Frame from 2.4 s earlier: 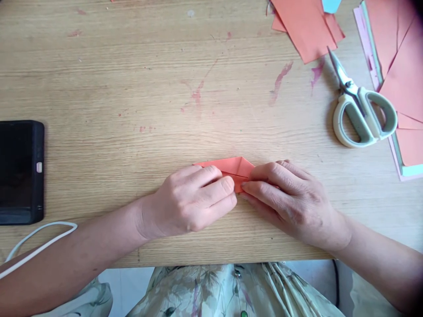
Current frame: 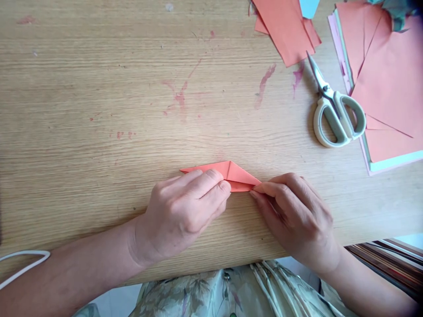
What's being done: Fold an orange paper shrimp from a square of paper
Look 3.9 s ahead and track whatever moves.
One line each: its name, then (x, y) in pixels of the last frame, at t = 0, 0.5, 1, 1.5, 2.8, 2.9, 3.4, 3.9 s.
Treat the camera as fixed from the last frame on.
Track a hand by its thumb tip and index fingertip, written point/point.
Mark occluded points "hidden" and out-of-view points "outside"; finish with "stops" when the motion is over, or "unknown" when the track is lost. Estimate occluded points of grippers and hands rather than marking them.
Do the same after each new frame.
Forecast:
left hand: (218, 190)/(221, 197) (225, 188)/(232, 192) (228, 194)/(239, 193) (231, 190)/(231, 193) (229, 183)/(230, 194) stops
right hand: (258, 193)/(257, 195) (257, 190)/(256, 194) (254, 190)/(252, 194) (255, 190)/(254, 193) (262, 187)/(261, 193) (263, 187)/(262, 194) (268, 189)/(267, 195) (266, 187)/(264, 193)

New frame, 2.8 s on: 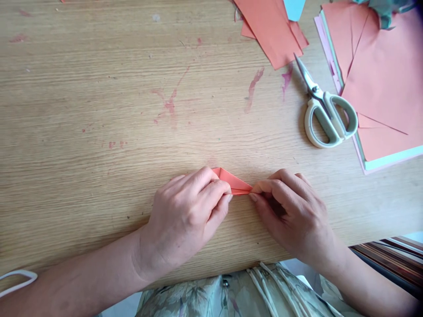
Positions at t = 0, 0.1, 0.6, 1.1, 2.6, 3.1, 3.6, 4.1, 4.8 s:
folded orange origami paper: (222, 179) (222, 178) (224, 177) (224, 177) (228, 176) (235, 183) (250, 188) (181, 189) (181, 189)
left hand: (222, 188)/(224, 199) (222, 188)/(223, 198) (221, 187)/(223, 197) (223, 187)/(222, 198) (230, 187)/(226, 198) (238, 193)/(235, 200) (245, 194)/(251, 196) (242, 191)/(255, 192) (240, 192)/(249, 194)
right hand: (256, 191)/(255, 197) (257, 191)/(257, 198) (262, 192)/(261, 199) (260, 191)/(259, 197) (261, 206)/(256, 198) (263, 200)/(261, 201) (265, 198)/(263, 199) (262, 194)/(260, 197) (259, 192)/(261, 197)

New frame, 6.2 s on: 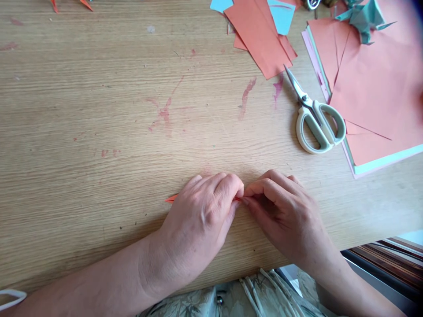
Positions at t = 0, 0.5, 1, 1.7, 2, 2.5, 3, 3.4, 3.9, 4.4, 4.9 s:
folded orange origami paper: (237, 199) (237, 199) (216, 194) stops
left hand: (233, 197)/(237, 207) (232, 195)/(234, 204) (212, 209)/(214, 216) (208, 199)/(205, 213) (205, 197)/(204, 213) (210, 200)/(209, 214) (206, 200)/(208, 214) (205, 200)/(205, 213) (205, 198)/(205, 211) (211, 197)/(212, 200) (204, 201)/(205, 209)
right hand: (246, 195)/(246, 201) (248, 198)/(246, 205) (249, 198)/(248, 205) (248, 197)/(249, 206) (248, 198)/(249, 206) (248, 198)/(249, 206) (247, 198)/(250, 207) (248, 198)/(249, 207) (232, 203)/(247, 204) (234, 197)/(247, 203) (236, 196)/(246, 201)

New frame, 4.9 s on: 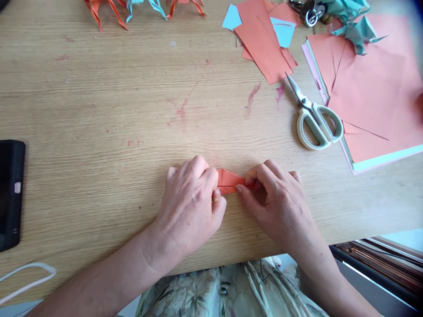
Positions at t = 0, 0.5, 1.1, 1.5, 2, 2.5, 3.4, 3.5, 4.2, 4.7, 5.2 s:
left hand: (212, 188)/(213, 195) (211, 186)/(212, 195) (219, 189)/(224, 189) (211, 213)/(226, 193) (210, 218)/(230, 193) (204, 210)/(227, 193) (206, 209)/(229, 194) (205, 208)/(229, 193) (206, 213)/(228, 193) (206, 206)/(225, 189) (195, 201)/(217, 178)
right hand: (241, 185)/(250, 190) (242, 184)/(249, 189) (243, 184)/(249, 190) (244, 183)/(250, 189) (269, 193)/(258, 192) (268, 212)/(240, 198) (268, 212)/(251, 194) (269, 212)/(252, 194) (243, 213)/(232, 195) (241, 213)/(224, 192) (235, 211)/(217, 194)

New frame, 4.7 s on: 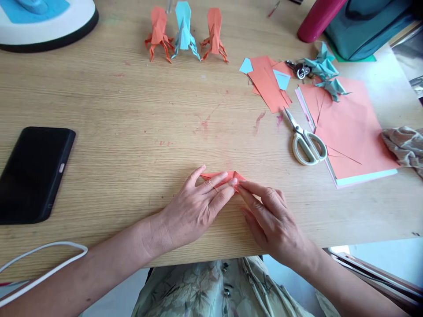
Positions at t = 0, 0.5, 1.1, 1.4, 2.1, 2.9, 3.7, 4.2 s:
left hand: (220, 201)/(237, 187) (212, 195)/(234, 176) (206, 201)/(224, 190) (211, 205)/(226, 191) (207, 206)/(225, 189) (205, 214)/(219, 188) (225, 221)/(236, 191) (228, 219)/(236, 191)
right hand: (249, 209)/(238, 188) (243, 208)/(230, 191) (242, 208)/(230, 187) (242, 208)/(229, 186) (241, 207)/(228, 187) (240, 203)/(228, 189) (262, 201)/(250, 190) (255, 208)/(238, 195)

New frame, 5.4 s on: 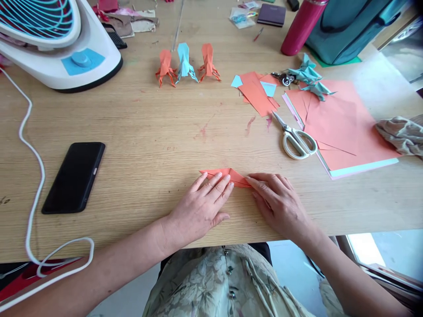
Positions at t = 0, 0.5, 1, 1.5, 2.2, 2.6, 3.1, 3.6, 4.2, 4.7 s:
folded orange origami paper: (229, 178) (229, 178) (230, 178) (228, 178) (225, 172) (227, 173) (230, 177) (234, 187) (232, 183) (230, 185)
left hand: (229, 213)/(233, 185) (226, 213)/(233, 187) (224, 209)/(232, 185) (225, 188)/(233, 167) (241, 168)/(233, 171) (239, 163)/(232, 169) (225, 155)/(224, 160) (227, 160)/(224, 162) (226, 157)/(223, 160) (227, 159)/(220, 164)
right hand: (255, 191)/(243, 179) (255, 191)/(244, 178) (250, 189)/(246, 180) (249, 174)/(241, 173) (232, 178)/(237, 187) (231, 177)/(239, 187) (230, 181)/(242, 190) (237, 188)/(247, 197) (233, 188)/(249, 196) (233, 186)/(246, 198)

